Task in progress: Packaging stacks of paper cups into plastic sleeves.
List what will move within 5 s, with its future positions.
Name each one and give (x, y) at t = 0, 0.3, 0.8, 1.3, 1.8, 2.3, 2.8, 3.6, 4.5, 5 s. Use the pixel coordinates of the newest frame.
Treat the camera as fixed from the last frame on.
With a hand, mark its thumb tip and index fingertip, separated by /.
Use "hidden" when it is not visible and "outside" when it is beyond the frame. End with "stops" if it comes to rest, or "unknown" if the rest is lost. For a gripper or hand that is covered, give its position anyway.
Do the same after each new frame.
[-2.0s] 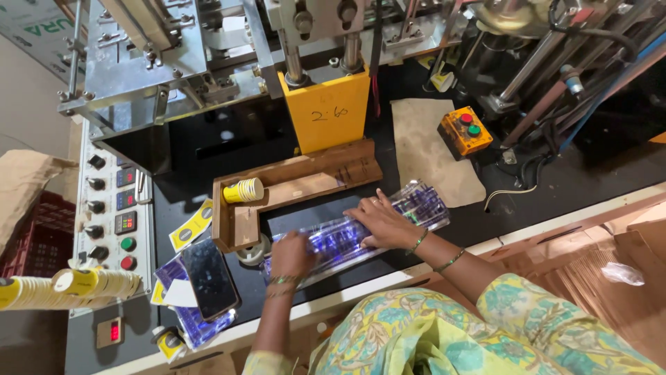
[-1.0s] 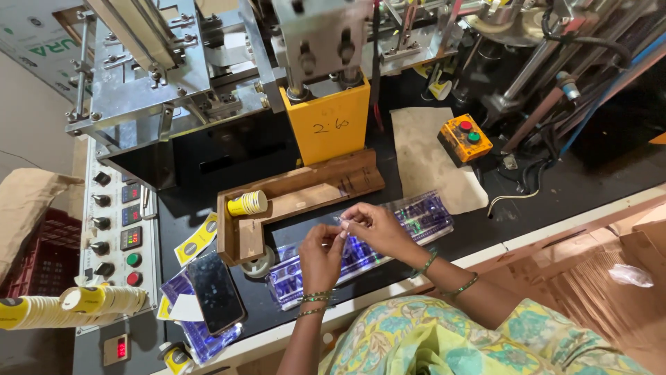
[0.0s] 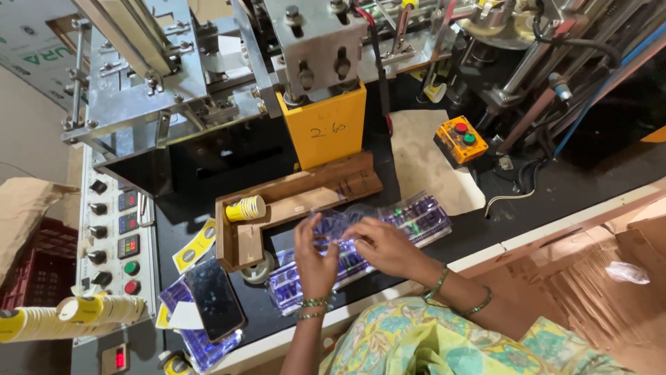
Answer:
clear plastic sleeve with purple print: (341, 229) (360, 230) (337, 234) (333, 227) (340, 220) (340, 216) (347, 219) (348, 221) (347, 229) (342, 232)
short stack of yellow paper cups: (246, 208) (246, 208) (246, 208) (246, 208) (248, 203) (316, 215) (324, 209) (326, 214) (343, 201) (338, 207)
left hand: (333, 243)/(318, 216) (359, 257)/(353, 219) (337, 235)/(314, 211) (314, 227)/(287, 204) (264, 214)/(242, 185) (302, 200)/(314, 204) (345, 214)/(320, 180) (346, 222)/(327, 190) (340, 213)/(317, 179) (333, 206)/(322, 190)
right hand: (355, 246)/(346, 239) (365, 233)/(366, 211) (353, 246)/(344, 235) (351, 221)/(349, 215) (347, 228)/(341, 223) (339, 208)/(339, 198) (345, 209)/(343, 203) (346, 208)/(340, 209) (358, 193)/(345, 188) (345, 216)/(343, 196)

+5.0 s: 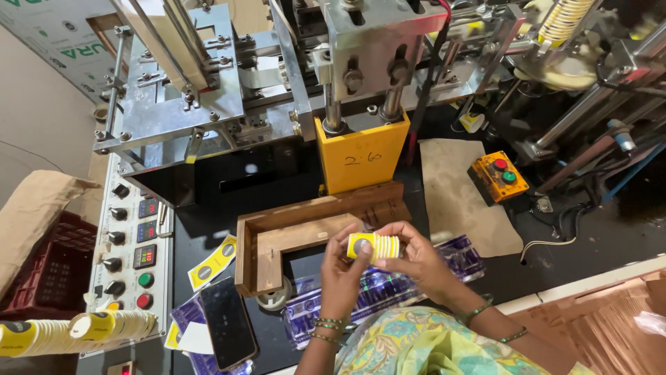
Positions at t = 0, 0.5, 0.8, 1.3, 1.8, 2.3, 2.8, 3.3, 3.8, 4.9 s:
clear plastic sleeve with purple print: (377, 276) (382, 281) (369, 274) (383, 282) (375, 279) (372, 280) (349, 277) (354, 275) (390, 256) (401, 246)
short stack of yellow paper cups: (374, 247) (373, 247) (370, 240) (356, 247) (348, 245) (354, 238) (284, 233) (268, 225) stops
left hand: (370, 248)/(357, 226) (379, 250)/(357, 221) (345, 239)/(327, 220) (369, 244)/(328, 227) (367, 246)/(316, 224) (358, 244)/(329, 228) (324, 292)/(307, 273) (343, 270)/(332, 261) (335, 270)/(334, 267) (345, 266)/(342, 251)
right hand: (382, 260)/(380, 235) (386, 264)/(383, 232) (392, 252)/(390, 225) (378, 269)/(381, 235) (377, 272)/(383, 234) (373, 259)/(372, 230) (297, 236)/(298, 215) (355, 268)/(349, 254) (496, 99)/(513, 79) (549, 66)/(587, 48)

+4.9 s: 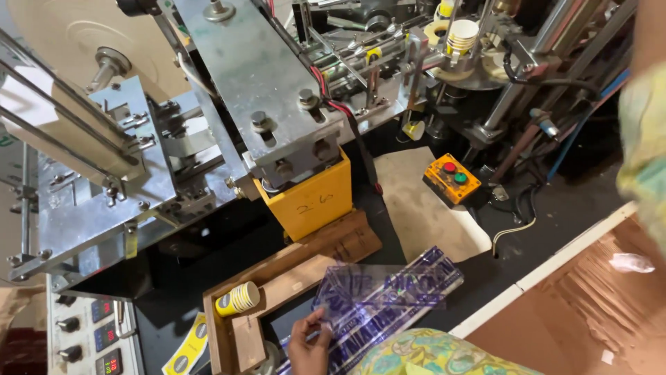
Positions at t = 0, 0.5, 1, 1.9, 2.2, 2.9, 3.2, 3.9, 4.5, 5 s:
clear plastic sleeve with purple print: (380, 289) (347, 315) (346, 318) (358, 317) (359, 316) (364, 315) (357, 313) (326, 317) (266, 340) (284, 318)
long stack of yellow paper cups: hidden (375, 230) (297, 278) (301, 277) (281, 287) (276, 296) (279, 293) (278, 290) (296, 321) (322, 340)
left hand: (329, 328)/(322, 312) (329, 340)/(326, 336) (321, 326)/(322, 325) (309, 326)/(305, 332) (315, 337)/(313, 325) (316, 325)/(316, 312) (308, 333)/(309, 320) (242, 336)/(243, 326) (244, 324)/(244, 321) (246, 277)/(244, 273)
right hand: (469, 86)/(497, 64) (343, 253)/(346, 240) (337, 336)/(325, 301) (355, 251)/(353, 237) (344, 256)/(339, 246) (354, 253)/(350, 251) (344, 258)/(339, 255) (337, 252)/(330, 242) (353, 336)/(341, 307) (415, 349)/(398, 339)

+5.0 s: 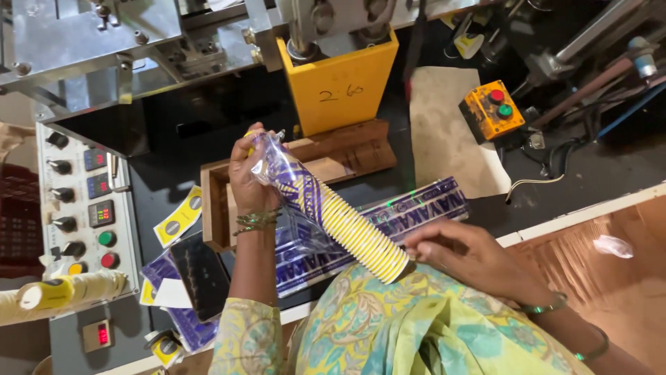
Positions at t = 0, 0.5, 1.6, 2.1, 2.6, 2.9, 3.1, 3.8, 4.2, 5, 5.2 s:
clear plastic sleeve with purple print: (291, 193) (295, 195) (292, 193) (289, 193) (289, 190) (288, 189) (287, 188) (280, 191) (277, 191) (272, 201) (271, 202)
left hand: (259, 143)/(258, 138) (256, 147)/(257, 138) (255, 142)/(254, 139) (255, 142)/(252, 136) (254, 141)/(250, 137) (253, 139)/(248, 136) (253, 139)/(247, 136) (242, 144)/(245, 132) (242, 146)/(248, 136) (244, 152)/(251, 140) (247, 154)/(254, 144)
right hand: (422, 245)/(404, 235) (424, 270)/(408, 256) (407, 261)/(386, 246) (398, 258)/(379, 243) (391, 252)/(373, 236) (384, 247)/(365, 230) (381, 241)/(362, 227) (368, 230)/(347, 213) (363, 228)/(341, 209) (366, 212)/(333, 197) (363, 210)/(328, 186)

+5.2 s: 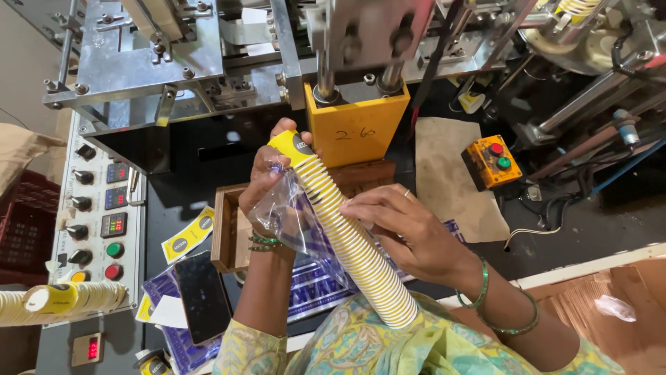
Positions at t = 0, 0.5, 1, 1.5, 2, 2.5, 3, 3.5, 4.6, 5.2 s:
clear plastic sleeve with purple print: (293, 217) (294, 218) (300, 223) (315, 218) (324, 217) (313, 189) (357, 230) (351, 256) (401, 234) (418, 203)
long stack of yellow paper cups: (347, 231) (351, 234) (351, 235) (366, 239) (370, 229) (371, 246) (375, 268) (370, 273) (408, 244) (425, 201)
left hand: (278, 172)/(286, 164) (280, 176)/(287, 166) (283, 181)/(291, 171) (295, 176)/(305, 168) (320, 185)/(318, 170) (284, 135)/(282, 131) (381, 306)/(383, 294) (408, 283)/(404, 278) (405, 224)/(401, 208) (395, 222)/(396, 215)
right hand: (374, 234)/(345, 208) (371, 227)/(344, 198) (371, 212)/(339, 186) (325, 209)/(328, 145) (352, 173)/(331, 135) (336, 200)/(325, 172) (411, 331)/(393, 268) (422, 309)/(418, 277) (460, 235)/(438, 238) (420, 248)/(422, 241)

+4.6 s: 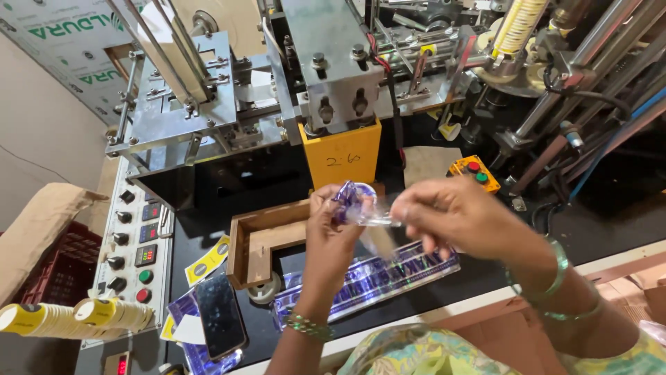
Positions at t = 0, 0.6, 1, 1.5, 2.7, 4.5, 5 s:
clear plastic sleeve with purple print: (366, 217) (378, 192) (375, 213) (381, 242) (265, 304) hidden hidden
long stack of yellow paper cups: (373, 224) (383, 191) (375, 215) (384, 244) (265, 304) hidden hidden
long stack of yellow paper cups: (518, 26) (518, 26) (518, 26) (518, 26) hidden outside hidden
left hand: (370, 209)/(366, 198) (365, 212)/(366, 208) (371, 217)/(365, 212) (342, 191)/(335, 181) (304, 354)/(278, 350) unknown
right hand: (407, 208)/(396, 217) (379, 222)/(381, 218) (385, 188)/(378, 183) (360, 187)/(358, 179) (379, 240)/(370, 238) (514, 35)/(568, 2) outside

